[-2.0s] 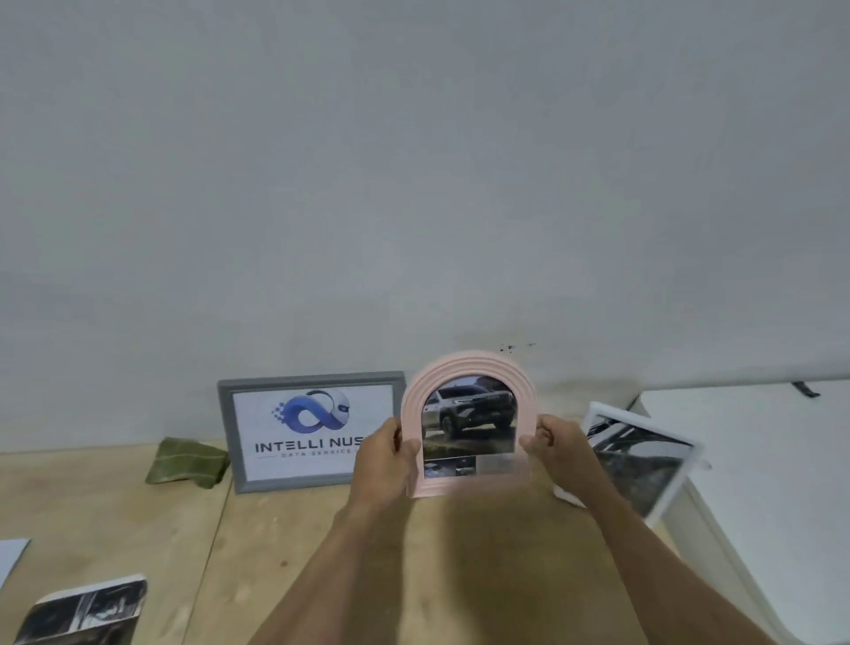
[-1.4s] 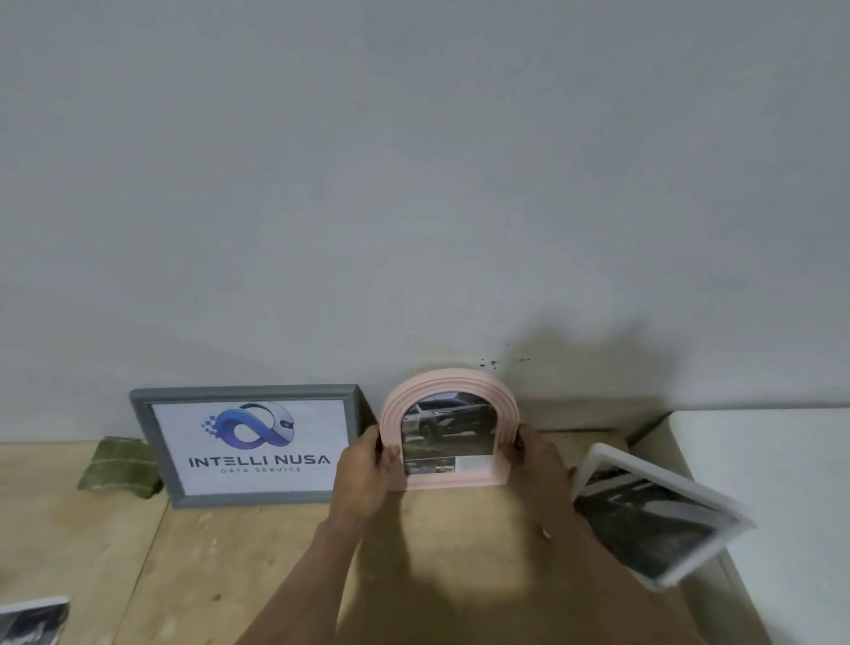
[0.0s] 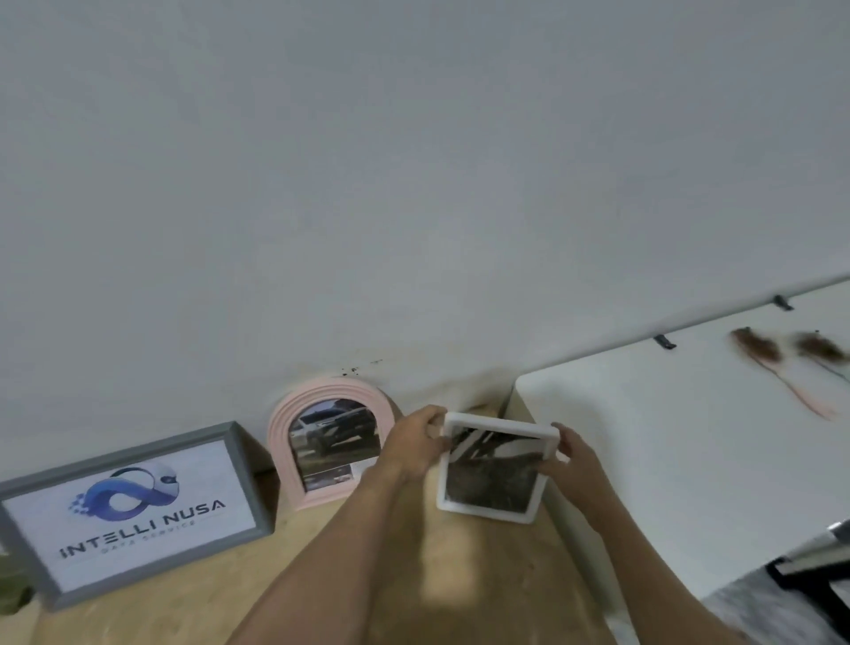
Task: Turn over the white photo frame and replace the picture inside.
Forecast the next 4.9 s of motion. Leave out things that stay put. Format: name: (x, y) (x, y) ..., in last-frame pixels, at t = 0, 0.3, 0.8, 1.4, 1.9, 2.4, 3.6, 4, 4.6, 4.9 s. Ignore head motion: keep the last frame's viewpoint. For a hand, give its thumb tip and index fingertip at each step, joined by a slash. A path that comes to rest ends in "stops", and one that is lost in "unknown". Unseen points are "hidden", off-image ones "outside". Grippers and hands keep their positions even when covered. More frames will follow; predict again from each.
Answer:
white photo frame: (495, 467) (497, 466) (359, 518) outside outside outside outside outside outside outside
brown backing board with stand: hidden hidden (355, 532) outside outside outside outside outside outside outside
left hand: (452, 439)/(448, 418) (455, 445)/(457, 443) (320, 520)/(329, 517) outside outside outside outside outside outside outside
right hand: (533, 455)/(539, 426) (537, 470)/(532, 457) (366, 594)/(377, 547) outside outside outside outside outside outside outside

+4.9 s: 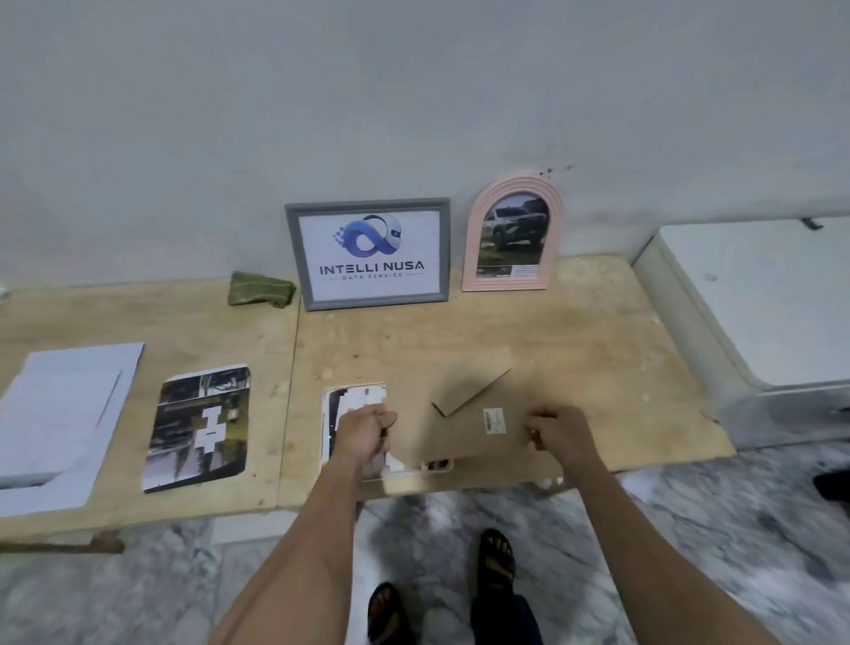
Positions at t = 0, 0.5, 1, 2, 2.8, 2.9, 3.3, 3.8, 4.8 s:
brown backing board with stand: (460, 414) (558, 414) (559, 419) (552, 413) stops
picture with white patchy back: (356, 406) (356, 406) (356, 406) (364, 413) (255, 392) (197, 402) outside outside (43, 429)
left hand: (392, 421)/(396, 412) (504, 417)/(505, 416) (446, 410)/(456, 409) (344, 435)/(346, 427) (238, 444)/(234, 451) (193, 456)/(188, 462) (29, 481)/outside (1, 472)/(3, 483) (142, 484)/(148, 495)
right hand: (529, 422)/(524, 424) (624, 434)/(620, 426) (596, 424)/(593, 426) (436, 457)/(443, 434) (337, 351)/(339, 359) (292, 350)/(292, 358) (110, 358)/(117, 344) (75, 367)/(66, 355) (196, 380)/(208, 363)

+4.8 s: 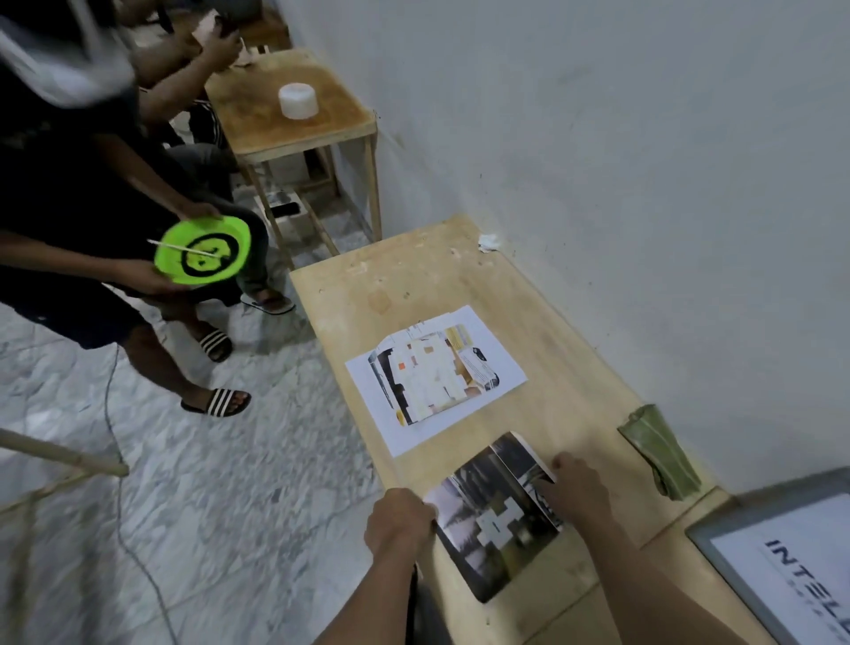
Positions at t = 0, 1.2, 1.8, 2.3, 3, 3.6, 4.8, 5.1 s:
Tough & Agile car picture: (495, 516) outside outside outside outside outside hidden hidden
left hand: (430, 511)/(423, 522) outside outside outside outside outside outside outside
right hand: (535, 475)/(555, 469) outside outside outside outside outside outside outside

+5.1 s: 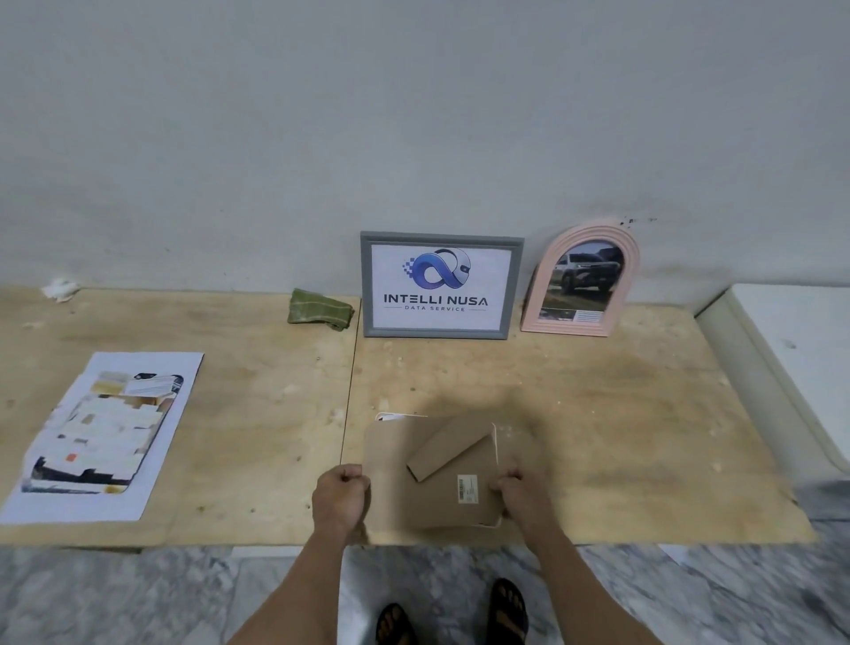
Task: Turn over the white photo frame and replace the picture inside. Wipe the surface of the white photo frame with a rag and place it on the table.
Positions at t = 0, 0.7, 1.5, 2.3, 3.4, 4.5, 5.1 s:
white photo frame: (433, 468) (436, 462) (437, 442) (455, 479) (435, 448) (302, 367) (237, 377)
brown backing board with stand: (432, 472) (436, 461) (437, 439) (456, 480) (435, 452) hidden hidden
Tough & Agile car picture: hidden hidden hidden hidden hidden (299, 368) (230, 374)
left hand: (364, 485)/(373, 478) (373, 472)/(376, 458) (390, 472)/(393, 456) (400, 413)/(406, 412) (387, 395)/(385, 383) (246, 390)/(262, 390) (173, 362)/(194, 355)
right hand: (492, 486)/(493, 485) (502, 485)/(493, 485) (486, 464)/(488, 458) (518, 425)/(504, 439) (493, 410)/(488, 403) (352, 345)/(345, 372) (299, 304)/(307, 327)

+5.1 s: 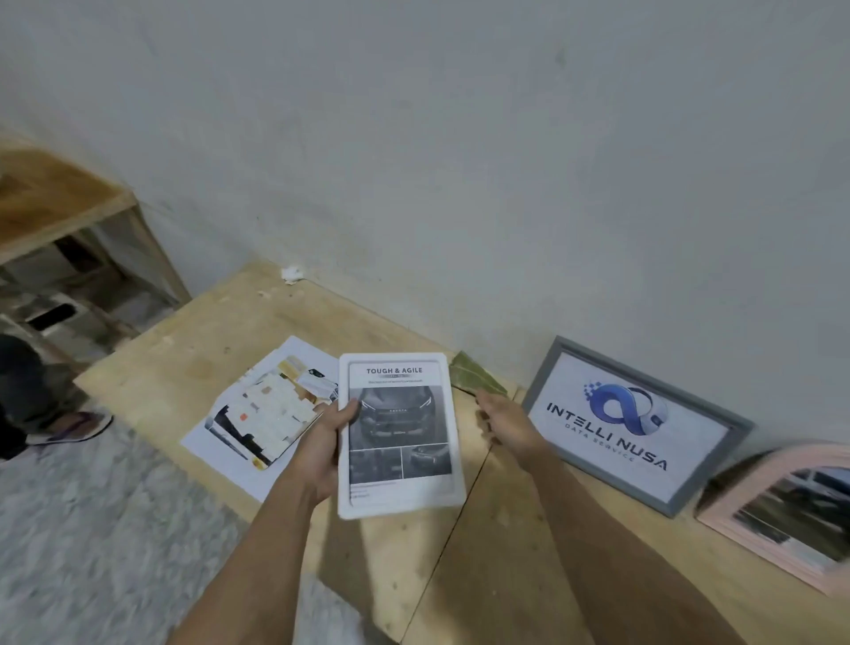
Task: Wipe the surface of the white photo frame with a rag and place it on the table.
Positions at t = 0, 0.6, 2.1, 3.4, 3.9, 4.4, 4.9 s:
white photo frame: (398, 434) (397, 405) (309, 414) (314, 403) (286, 403) (340, 399) (248, 365)
Tough & Agile car picture: (398, 432) (397, 403) (306, 405) (311, 378) (283, 401) (366, 386) (245, 363)
green rag: (474, 376) (466, 384) (352, 421) (262, 406) (387, 484) (218, 249) (211, 512)
left hand: (363, 402)/(377, 400) (365, 377)/(374, 379) (235, 372)/(265, 360) (195, 333)/(231, 332) (159, 322)/(205, 318) (174, 298)/(215, 261) (73, 273)/(159, 278)
right hand: (477, 388)/(475, 413) (472, 375)/(469, 379) (388, 452)/(328, 430) (249, 465)/(172, 436) (415, 516)/(349, 527) (210, 329)/(128, 243) (223, 560)/(144, 561)

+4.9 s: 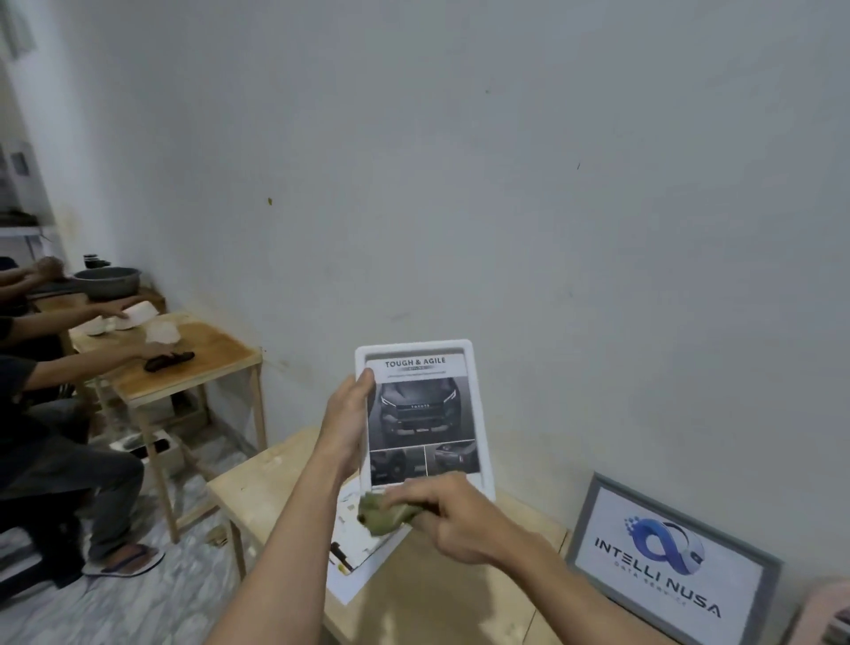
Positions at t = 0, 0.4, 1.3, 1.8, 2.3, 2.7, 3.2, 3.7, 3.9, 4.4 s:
white photo frame: (422, 423) (438, 436) (398, 423) (445, 421) (443, 438) (429, 426) (450, 449) (442, 431) (418, 423) (427, 425)
Tough & Agile car picture: (421, 422) (438, 437) (399, 423) (445, 419) (439, 441) (428, 415) (445, 451) (439, 431) (418, 422) (426, 423)
green rag: (385, 513) (453, 377) (444, 501) (428, 404) (427, 339) (399, 443) (419, 338) (458, 378) (454, 460) (409, 490)
left hand: (368, 370)/(390, 378) (385, 370)/(403, 388) (348, 362)/(369, 377) (394, 356)/(407, 368) (395, 370)/(411, 386) (368, 368)/(394, 381) (401, 378)/(408, 379) (380, 359)/(397, 355) (361, 357)/(373, 352) (362, 371)/(373, 379)
right hand: (414, 514)/(380, 504) (478, 405)/(434, 389) (472, 506)/(441, 496) (438, 437)/(403, 405) (444, 366)/(413, 328) (417, 468)/(377, 451) (441, 373)/(415, 332) (488, 406)/(453, 369) (490, 475)/(454, 446) (432, 501)/(394, 477)

